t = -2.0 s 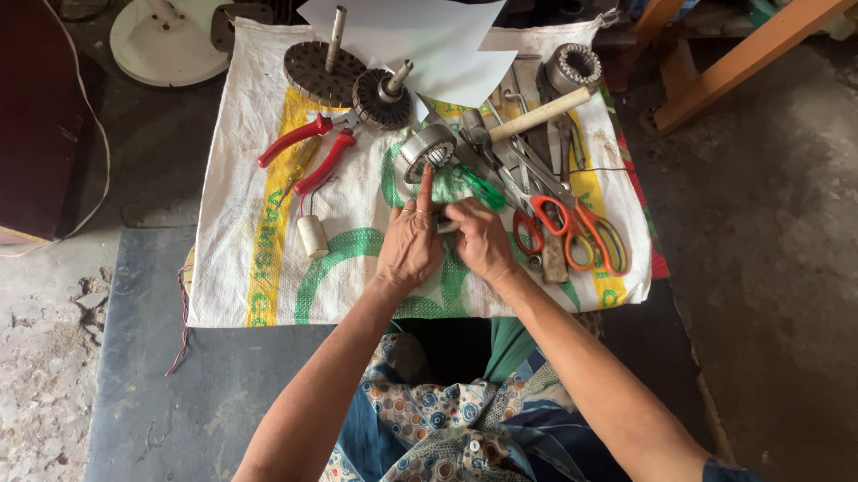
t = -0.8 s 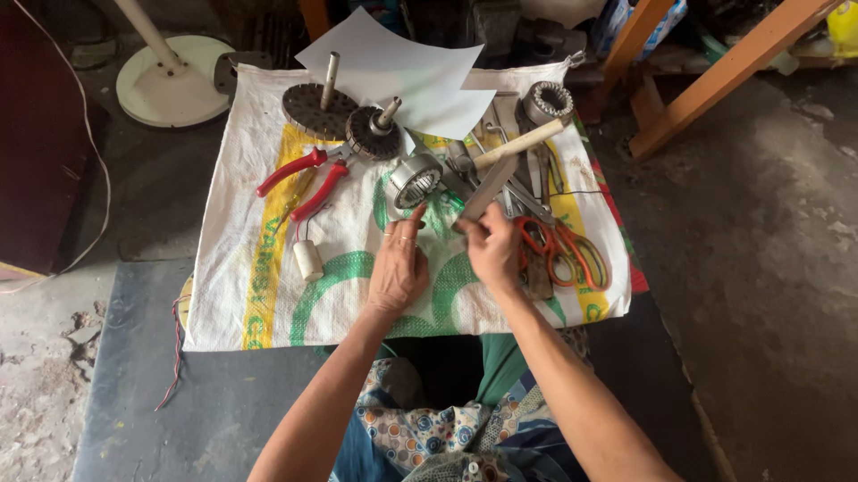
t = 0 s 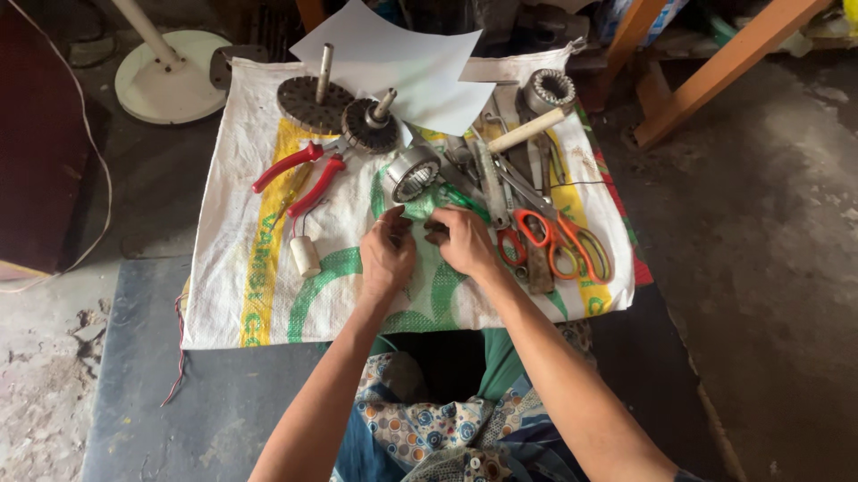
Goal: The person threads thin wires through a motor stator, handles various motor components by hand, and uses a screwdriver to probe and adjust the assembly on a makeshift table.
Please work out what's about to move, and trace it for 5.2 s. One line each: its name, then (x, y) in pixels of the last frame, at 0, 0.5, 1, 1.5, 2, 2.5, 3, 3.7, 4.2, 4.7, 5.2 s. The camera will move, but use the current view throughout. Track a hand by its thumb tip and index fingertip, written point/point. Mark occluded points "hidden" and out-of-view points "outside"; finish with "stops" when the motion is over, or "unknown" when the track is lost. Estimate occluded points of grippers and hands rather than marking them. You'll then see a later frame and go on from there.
small insulation paper strip: (418, 225) (429, 221) (436, 218) (436, 215) (431, 222) (433, 221) (431, 224) (429, 223) (432, 218) (435, 219) (427, 224)
left hand: (406, 232)/(400, 205) (423, 220)/(420, 198) (431, 215)/(433, 216) (432, 217)/(432, 215) (429, 213)/(428, 222) stops
right hand: (429, 235)/(429, 221) (432, 224)/(442, 219) (439, 223)/(440, 217) (439, 220)/(441, 219) (436, 227)/(436, 227) (436, 228)/(438, 227) (430, 230)/(435, 232) (430, 231)/(436, 234) (437, 231)/(444, 227) (440, 226)/(444, 225) (427, 233)/(431, 231)

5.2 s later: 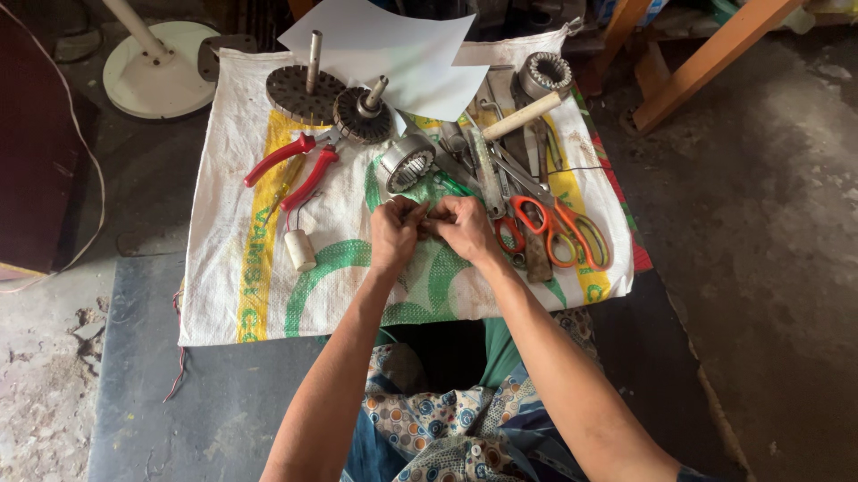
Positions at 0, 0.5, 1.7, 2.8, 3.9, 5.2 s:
flat metal blade: (485, 170) (485, 170) (485, 170) (485, 170) (505, 133) (461, 175)
left hand: (425, 204)/(423, 216) (427, 204)/(425, 214) (425, 204)/(420, 209) (425, 207)/(421, 212) (426, 244)/(429, 229) (427, 253)/(433, 231)
right hand: (425, 225)/(429, 223) (428, 221)/(431, 222) (427, 223)/(427, 219) (434, 221)/(429, 220) (484, 168)/(494, 176) (440, 208)/(460, 197)

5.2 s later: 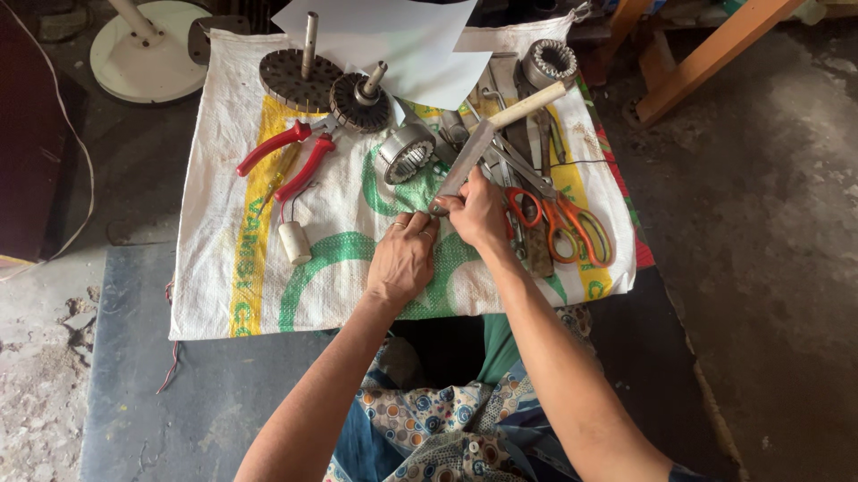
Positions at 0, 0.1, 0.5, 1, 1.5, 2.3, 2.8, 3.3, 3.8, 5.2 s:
flat metal blade: (464, 165) (464, 163) (471, 166) (460, 163) (457, 164) (460, 165) (460, 164) (460, 165) (489, 163) (436, 208)
left hand: (428, 244)/(434, 221) (430, 244)/(437, 220) (429, 242)/(439, 212) (428, 240)/(434, 221) (430, 247)/(431, 230) (433, 244)/(430, 238) (436, 241)/(433, 224) (434, 244)/(432, 236) (421, 234)/(432, 210) (422, 223)/(404, 169)
right hand: (442, 199)/(463, 187) (439, 199)/(459, 181) (446, 197)/(462, 184) (442, 204)/(456, 180) (442, 199)/(453, 184) (440, 194)/(453, 181) (442, 197)/(455, 190) (440, 193)/(452, 185) (453, 188)/(463, 180) (448, 202)/(439, 202)

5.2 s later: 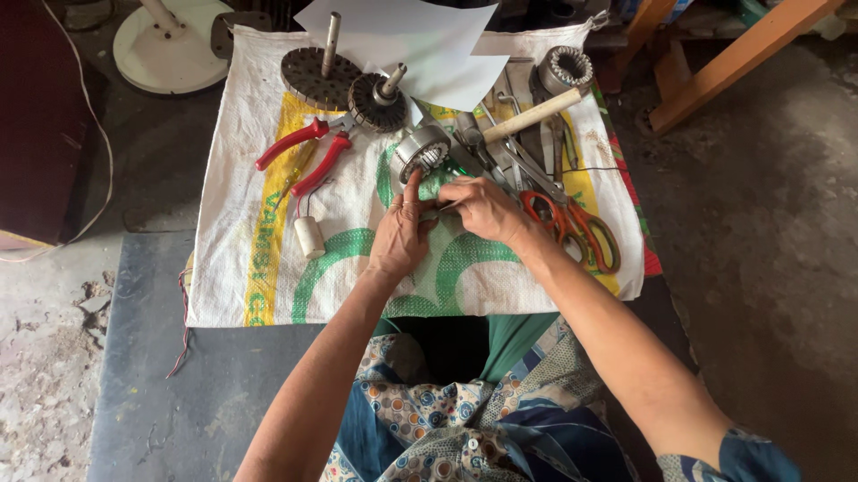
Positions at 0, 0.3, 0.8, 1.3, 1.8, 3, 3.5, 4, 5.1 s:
flat metal blade: (444, 208) (445, 209) (450, 222) (457, 241) (461, 225) (457, 161) (448, 159) stops
left hand: (429, 222)/(413, 168) (427, 221)/(410, 168) (421, 227)/(412, 168) (416, 227)/(408, 169) (417, 222)/(412, 164) (431, 239)/(438, 207) (432, 239)/(448, 207) (436, 240)/(445, 212) (432, 247)/(443, 216)
right hand: (456, 202)/(447, 201) (450, 209)/(450, 206) (467, 211)/(457, 213) (456, 218)/(451, 218) (452, 217)/(451, 215) (446, 188)/(464, 195) (440, 195)/(446, 188) (441, 189)/(443, 180) (445, 182)/(452, 186)

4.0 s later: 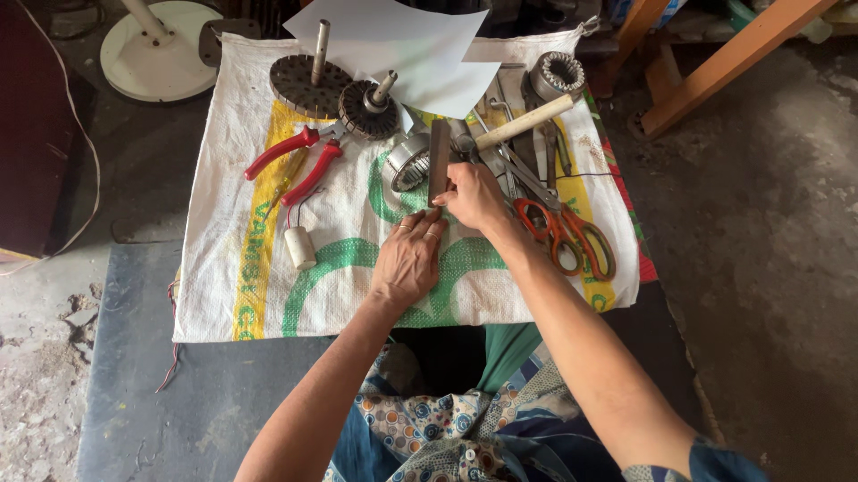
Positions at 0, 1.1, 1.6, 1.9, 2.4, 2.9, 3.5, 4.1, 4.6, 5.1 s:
flat metal blade: (438, 162) (437, 166) (508, 141) (504, 165) (522, 158) stops
left hand: (432, 247)/(441, 219) (429, 255)/(439, 224) (434, 237)/(440, 210) (423, 231)/(415, 201) (429, 219)/(430, 212) (431, 214)/(428, 202) (429, 213)/(427, 207) (423, 213)/(423, 206) (430, 222)/(427, 209) (428, 215)/(428, 209)
right hand: (436, 196)/(437, 187) (440, 189)/(447, 193) (480, 187)/(493, 174) (490, 186)/(500, 162) (457, 217)/(445, 205) (454, 211)/(445, 201) (442, 220)/(438, 200) (451, 221)/(439, 208) (446, 214)/(440, 209) (444, 215)/(443, 211)

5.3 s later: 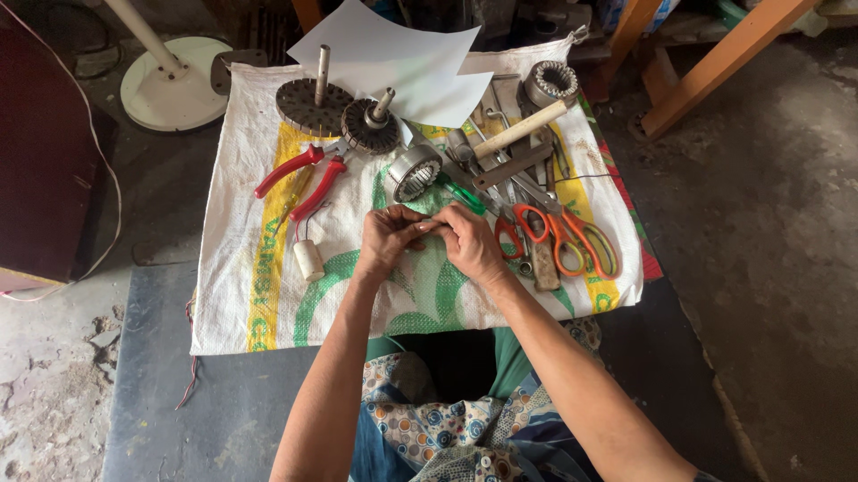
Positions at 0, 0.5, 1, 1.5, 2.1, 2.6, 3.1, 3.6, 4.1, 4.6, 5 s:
small insulation paper strip: (429, 224) (427, 222) (434, 225) (427, 215) (434, 191) hidden hidden hidden hidden hidden hidden
left hand: (426, 223)/(426, 219) (422, 218)/(424, 218) (425, 224)/(427, 220) (422, 216)/(424, 212) (417, 193)/(390, 162) (414, 195)/(398, 169) (414, 196)/(396, 166) (415, 195)/(399, 167) (415, 194)/(397, 167) (406, 186)/(387, 158) (410, 184)/(394, 155)
right hand: (438, 225)/(437, 223) (423, 237)/(434, 221) (432, 232)/(433, 223) (428, 223)/(428, 222) (443, 197)/(437, 192) (446, 191)/(440, 188) (436, 192)/(440, 190) stops

